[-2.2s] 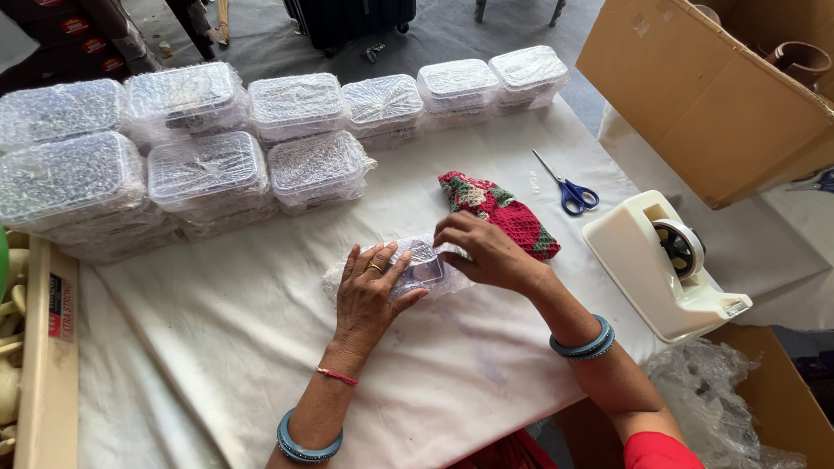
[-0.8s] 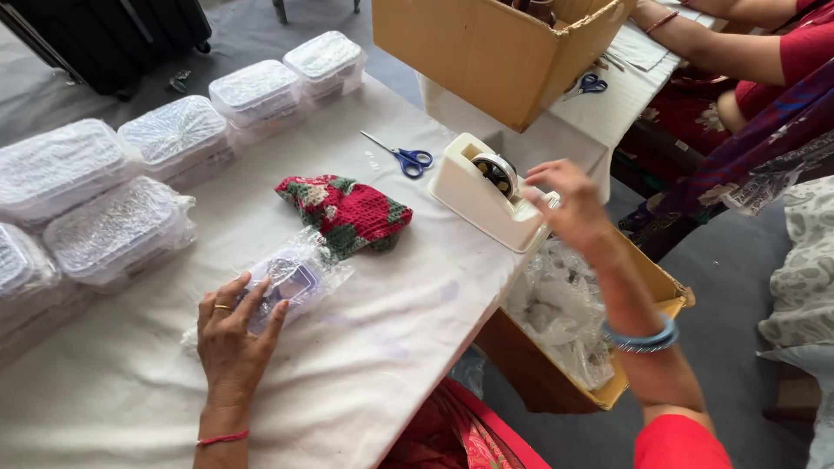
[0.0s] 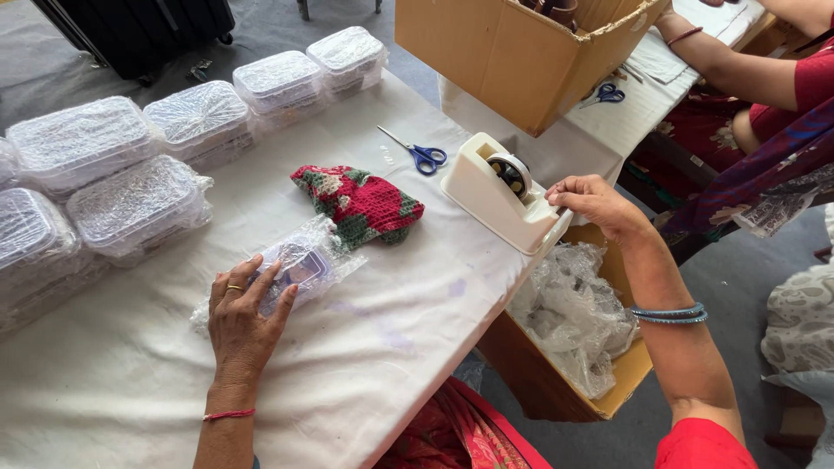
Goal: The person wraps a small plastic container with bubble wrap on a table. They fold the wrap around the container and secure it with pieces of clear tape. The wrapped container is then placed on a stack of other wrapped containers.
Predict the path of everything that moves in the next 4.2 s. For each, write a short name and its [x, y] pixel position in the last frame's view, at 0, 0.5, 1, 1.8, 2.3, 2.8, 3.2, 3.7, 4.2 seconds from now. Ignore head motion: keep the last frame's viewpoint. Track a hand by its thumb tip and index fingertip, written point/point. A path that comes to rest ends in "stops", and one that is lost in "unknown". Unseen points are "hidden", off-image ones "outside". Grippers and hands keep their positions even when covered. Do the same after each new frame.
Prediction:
piece of clear tape: [543, 198] [575, 206] [569, 217] [344, 292] [290, 241] [296, 248] [298, 252] [303, 256] hidden
right hand: [552, 199]/[548, 199] [588, 205]/[588, 211] [571, 221]/[570, 226] [348, 304]/[362, 292] [284, 236]/[293, 240] [296, 244]/[315, 240] [300, 248]/[317, 244] [306, 256]/[309, 248] [317, 250]/[307, 241]

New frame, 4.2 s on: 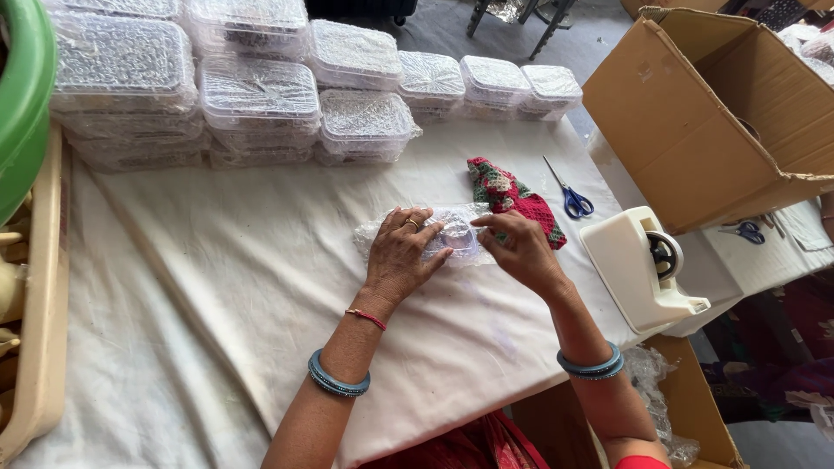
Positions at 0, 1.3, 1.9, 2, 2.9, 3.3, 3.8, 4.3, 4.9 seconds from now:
right hand: [480, 234]/[474, 222] [453, 247]/[458, 245] [469, 245]/[473, 243] [474, 234]/[477, 232] [448, 200]/[449, 201] [456, 199]/[456, 200] [458, 198]/[459, 200] [448, 232]/[447, 226] [454, 231]/[452, 225]

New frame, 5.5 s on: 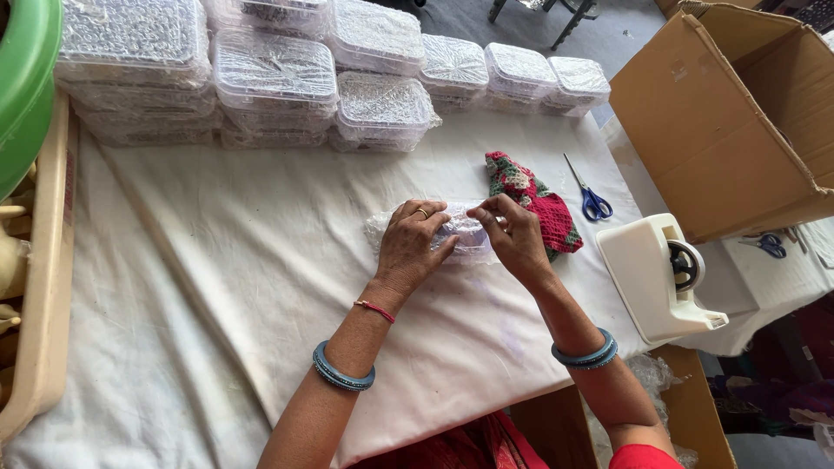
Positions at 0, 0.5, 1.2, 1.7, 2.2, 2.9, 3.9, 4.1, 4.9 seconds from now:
left hand: [456, 239]/[447, 219] [456, 240]/[446, 217] [458, 238]/[445, 217] [455, 240]/[446, 218] [455, 234]/[453, 219] [447, 226]/[448, 218] [446, 224]/[450, 216] [445, 225]/[450, 218] [458, 193]/[444, 186]
right hand: [475, 210]/[477, 210] [471, 189]/[475, 190] [467, 207]/[470, 206] [462, 230]/[464, 227] [461, 234]/[463, 229] [456, 241]/[458, 237] [504, 239]/[506, 225] [502, 240]/[511, 206] [498, 239]/[499, 254]

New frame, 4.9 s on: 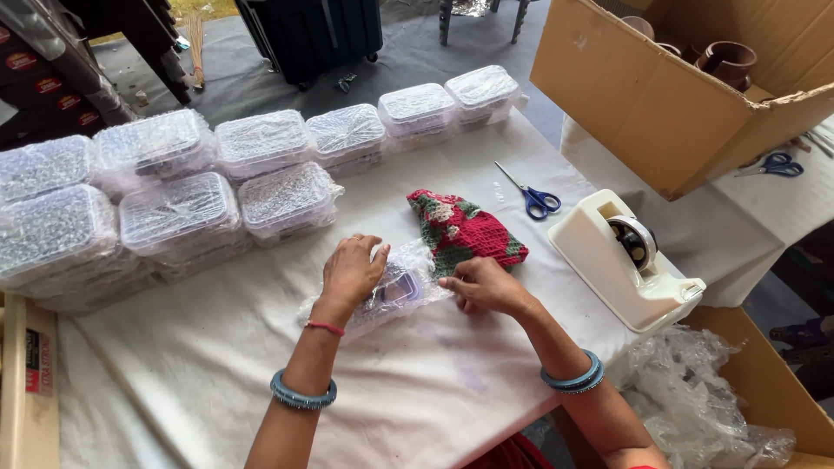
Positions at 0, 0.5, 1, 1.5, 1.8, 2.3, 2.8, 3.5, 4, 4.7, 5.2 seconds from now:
small plastic container in bubble wrap: [382, 289] [370, 309] [360, 331] [353, 310] [347, 304] [344, 309] [342, 313] stops
left hand: [388, 248]/[379, 243] [379, 265]/[368, 270] [371, 281]/[355, 272] [334, 275]/[325, 240] [318, 273]/[317, 245] [321, 278]/[321, 258] [325, 281]/[323, 264] [322, 287]/[323, 270] [296, 292]/[312, 279] [318, 302]/[319, 293] [321, 297]/[315, 292]
right hand: [441, 278]/[454, 289] [434, 264]/[430, 246] [410, 296]/[418, 299] [381, 250]/[379, 247] [388, 257]/[374, 246] [361, 274]/[348, 258] [350, 276]/[348, 261] [331, 290]/[323, 244] [343, 287]/[339, 280] [346, 295]/[330, 294] [358, 281]/[352, 261]

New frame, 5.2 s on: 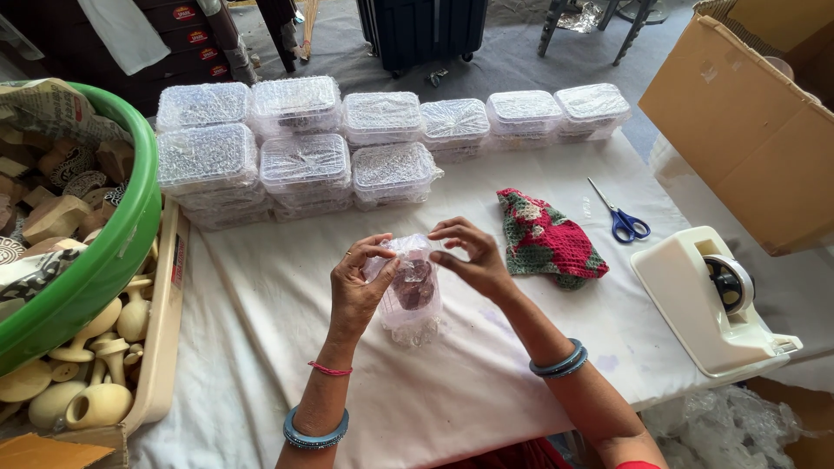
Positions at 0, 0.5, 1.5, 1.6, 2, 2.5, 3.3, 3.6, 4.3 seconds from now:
piece of clear tape: hidden hidden hidden hidden hidden hidden [759, 315] [762, 318] [793, 353]
left hand: [397, 263]/[393, 257] [398, 265]/[392, 257] [398, 266]/[404, 250] [397, 264]/[402, 249] [400, 264]/[406, 251] [401, 265]/[401, 249] [391, 281]/[390, 270] stops
right hand: [433, 257]/[430, 238] [422, 264]/[421, 222] [413, 288]/[405, 264] [413, 290]/[406, 268] [413, 275]/[426, 225] [459, 299]/[469, 251] [770, 322]/[762, 321] [765, 327]/[762, 326] [798, 365]/[792, 366]

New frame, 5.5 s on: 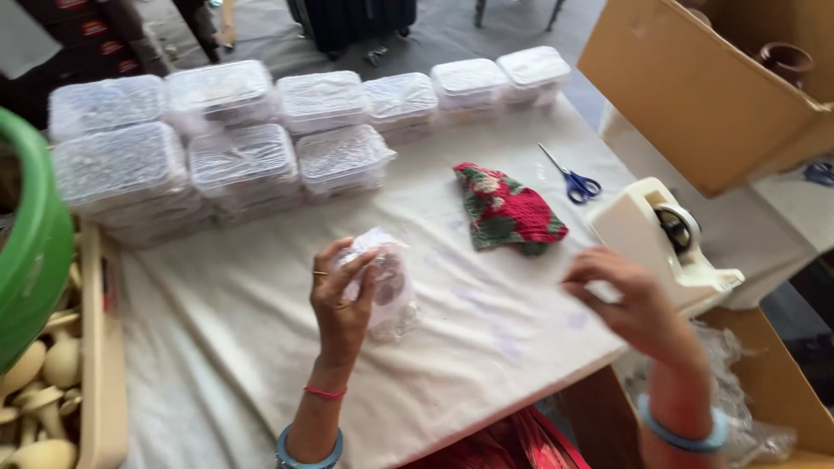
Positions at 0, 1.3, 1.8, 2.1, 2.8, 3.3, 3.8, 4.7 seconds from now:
piece of clear tape: [562, 283] [389, 260] [395, 263] [397, 266] [388, 262] hidden hidden hidden
right hand: [565, 295]/[571, 286] [397, 263]/[392, 255] [407, 276]/[399, 256] [403, 272]/[411, 258] [398, 273]/[389, 236] [399, 297]/[393, 239] [396, 302]/[389, 248] [398, 299]/[381, 257]

